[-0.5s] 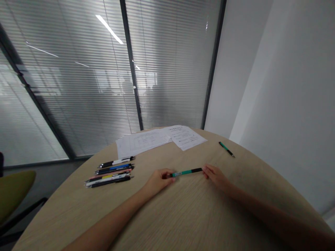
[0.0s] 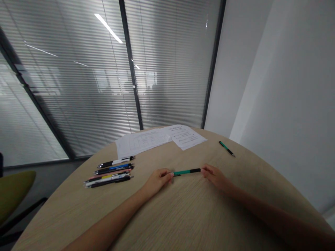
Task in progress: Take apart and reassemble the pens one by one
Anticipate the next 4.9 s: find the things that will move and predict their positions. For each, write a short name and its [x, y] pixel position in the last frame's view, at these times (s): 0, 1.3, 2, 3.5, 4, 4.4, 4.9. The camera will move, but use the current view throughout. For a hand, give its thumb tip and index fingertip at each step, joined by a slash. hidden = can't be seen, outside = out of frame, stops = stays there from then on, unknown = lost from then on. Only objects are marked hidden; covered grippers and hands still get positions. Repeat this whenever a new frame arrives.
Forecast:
green pen barrel: [183, 172] [183, 172] [183, 172] [180, 169] [180, 170] [179, 168] [178, 167]
black pen grip: [195, 170] [195, 171] [195, 171] [192, 166] [192, 169] [191, 165] [190, 164]
metal pen tip cone: hidden hidden [202, 171] [206, 163] [208, 160] [210, 161] hidden
left hand: [175, 174]/[171, 183] [175, 174]/[171, 183] [174, 175]/[171, 182] [172, 170]/[169, 178] stops
right hand: [201, 170]/[202, 175] [201, 169]/[201, 173] [203, 168]/[204, 176] [206, 165]/[206, 167] [209, 161]/[208, 164] [211, 161]/[213, 164] [208, 161]/[209, 162]

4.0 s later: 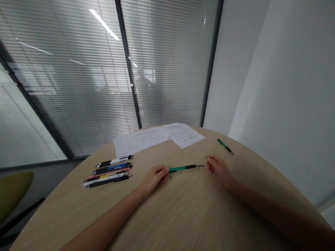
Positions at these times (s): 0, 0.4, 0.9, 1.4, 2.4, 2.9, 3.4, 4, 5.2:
green pen barrel: [178, 169] [178, 166] [177, 165] [178, 167] [184, 183] stops
black pen grip: [191, 167] [189, 163] [188, 162] [189, 165] [198, 183] [200, 187] stops
thin ink refill: [200, 166] [198, 162] [196, 160] [198, 164] [195, 160] [187, 173] [184, 169] [176, 165] [181, 159]
left hand: [170, 169]/[167, 178] [169, 168]/[167, 176] [169, 167]/[167, 176] [169, 168]/[167, 177] [176, 184]/[176, 186] [174, 177]/[175, 176] [170, 172]/[170, 176] [167, 169]/[165, 174] [182, 166]/[180, 171]
right hand: [208, 159]/[207, 162] [209, 159]/[211, 162] [207, 159]/[208, 160] [202, 165]/[198, 164] [205, 162]/[204, 164] [198, 173]/[198, 175] [201, 168]/[201, 170] [200, 162]/[203, 164] [201, 160]/[202, 164]

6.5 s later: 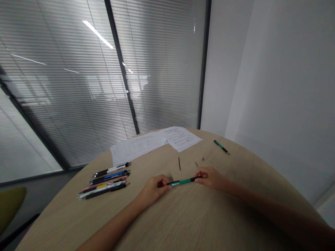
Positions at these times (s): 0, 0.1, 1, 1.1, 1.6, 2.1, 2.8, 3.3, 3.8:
green pen barrel: [182, 182] [181, 181] [173, 170] [167, 163] [161, 157] [160, 157] [162, 160] [146, 168] [147, 167]
black pen grip: [195, 178] [195, 178] [197, 167] [199, 162] [179, 170] [170, 167] stops
left hand: [170, 188]/[169, 187] [170, 187]/[168, 187] [162, 174]/[159, 175] [157, 170]/[154, 172] [151, 167]/[149, 168] [150, 167]/[148, 168] [149, 165]/[146, 167] [136, 163]/[133, 162] [138, 162]/[137, 160]
right hand: [195, 182]/[195, 181] [195, 181]/[195, 180] [199, 168]/[198, 167] [200, 164]/[199, 163] [182, 173]/[182, 171] [173, 164]/[171, 164] [176, 166]/[172, 160] [183, 171]/[178, 167] [184, 171]/[179, 169]

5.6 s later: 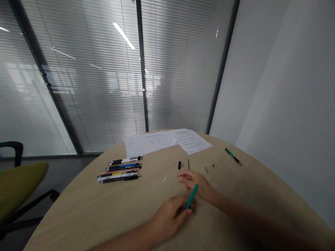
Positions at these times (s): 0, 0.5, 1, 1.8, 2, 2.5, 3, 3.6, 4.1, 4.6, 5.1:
green pen barrel: [192, 197] [193, 199] [188, 188] [182, 184] [183, 185] [183, 186] [173, 170] [173, 173] [175, 171] [184, 184] [185, 186]
black pen grip: [180, 165] [180, 165] [180, 165] [180, 165] [180, 165] [180, 165] [180, 165] [180, 165] [186, 164] [203, 178] [202, 180]
small white plastic pen insert: [164, 180] [165, 181] [197, 175] [197, 176] [197, 178] hidden hidden hidden hidden hidden hidden
left hand: [189, 213]/[193, 213] [191, 214]/[194, 215] [181, 201]/[185, 201] [174, 193]/[177, 191] [174, 193]/[176, 194] [174, 194]/[176, 194] [172, 181]/[174, 182] [174, 183]/[176, 185] [172, 181]/[174, 182] [174, 191]/[178, 188] [175, 192]/[179, 189]
right hand: [181, 178]/[176, 178] [166, 182]/[165, 185] [195, 175]/[194, 177] [200, 177]/[194, 172] [199, 179]/[193, 173] [199, 182]/[191, 173] [196, 178]/[190, 172] [182, 170]/[179, 162] [187, 166]/[186, 161] [205, 182]/[207, 177] [204, 182]/[206, 179]

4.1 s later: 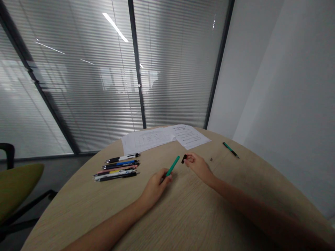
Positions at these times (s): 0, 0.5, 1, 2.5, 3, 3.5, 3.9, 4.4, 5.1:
green pen barrel: [173, 167] [182, 178] [183, 180] [182, 188] [175, 177] [171, 174] [172, 175] stops
black pen grip: [184, 159] [201, 172] [200, 174] [194, 186] [185, 171] [181, 166] [182, 168] stops
thin ink refill: [187, 161] [187, 161] [187, 161] [187, 161] [187, 161] [188, 161] [189, 162] [197, 167] [203, 156]
left hand: [170, 176]/[172, 177] [173, 186]/[177, 182] [174, 187]/[178, 184] [179, 192]/[183, 190] [174, 182]/[177, 182] [172, 178]/[172, 184] [172, 179]/[174, 182] stops
right hand: [185, 161]/[184, 157] [203, 175]/[205, 171] [202, 176]/[204, 173] [194, 191]/[198, 186] [194, 167]/[192, 175] [189, 159]/[189, 161] [191, 164]/[191, 164] [196, 167]/[192, 164] [204, 156]/[204, 156]

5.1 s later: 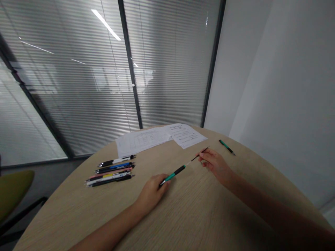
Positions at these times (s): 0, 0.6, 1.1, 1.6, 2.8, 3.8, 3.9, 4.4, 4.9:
metal pen tip cone: [208, 157] [208, 157] [208, 157] [208, 157] [208, 157] [202, 159] [196, 161] [191, 169] [191, 171]
thin ink refill: [199, 155] [193, 168] [188, 165] [187, 167] [189, 174] [188, 168] [187, 168] hidden hidden
small pen spring: hidden hidden [201, 161] [195, 163] [190, 173] hidden hidden hidden hidden
right hand: [200, 155]/[200, 155] [189, 172]/[188, 170] [203, 162]/[202, 163] [199, 164]/[198, 164] [191, 173]/[190, 175] [202, 160]/[200, 160] [197, 163]/[195, 162] [191, 171]/[190, 169] [192, 172]/[191, 170]

